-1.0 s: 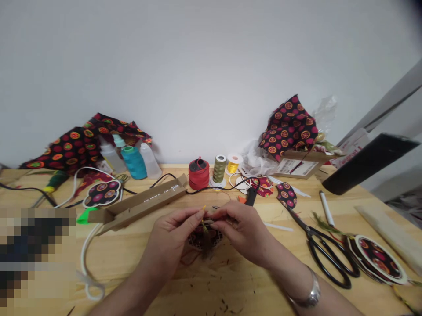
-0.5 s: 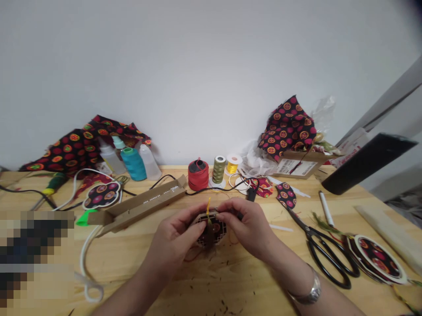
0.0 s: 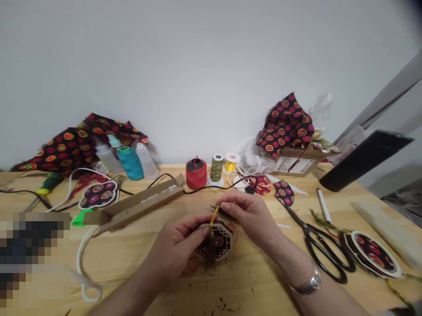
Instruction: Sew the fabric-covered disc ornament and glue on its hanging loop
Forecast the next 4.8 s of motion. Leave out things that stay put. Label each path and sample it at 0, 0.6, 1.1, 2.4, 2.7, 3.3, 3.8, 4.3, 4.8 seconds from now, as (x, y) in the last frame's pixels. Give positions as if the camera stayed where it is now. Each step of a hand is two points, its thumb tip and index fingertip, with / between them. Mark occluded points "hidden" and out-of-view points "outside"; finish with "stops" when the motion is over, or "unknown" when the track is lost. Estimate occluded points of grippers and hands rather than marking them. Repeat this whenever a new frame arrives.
fabric-covered disc ornament with yellow loop and tassel: (215, 241) (217, 245) (217, 245) (215, 244) (215, 244) (214, 245) (212, 244) (205, 230) (204, 230)
left hand: (210, 228)/(218, 217) (214, 233)/(222, 215) (214, 232)/(222, 214) (210, 230)/(219, 221) (212, 231)/(220, 219) (214, 232)/(222, 218) (211, 230)/(220, 220) (205, 216)/(209, 208) (205, 215)/(205, 202)
right hand: (222, 205)/(217, 207) (217, 213)/(220, 220) (216, 217)/(218, 224) (218, 215)/(217, 215) (216, 216)/(218, 222) (217, 217)/(216, 226) (220, 219)/(214, 224) (212, 230)/(218, 232) (206, 232)/(205, 236)

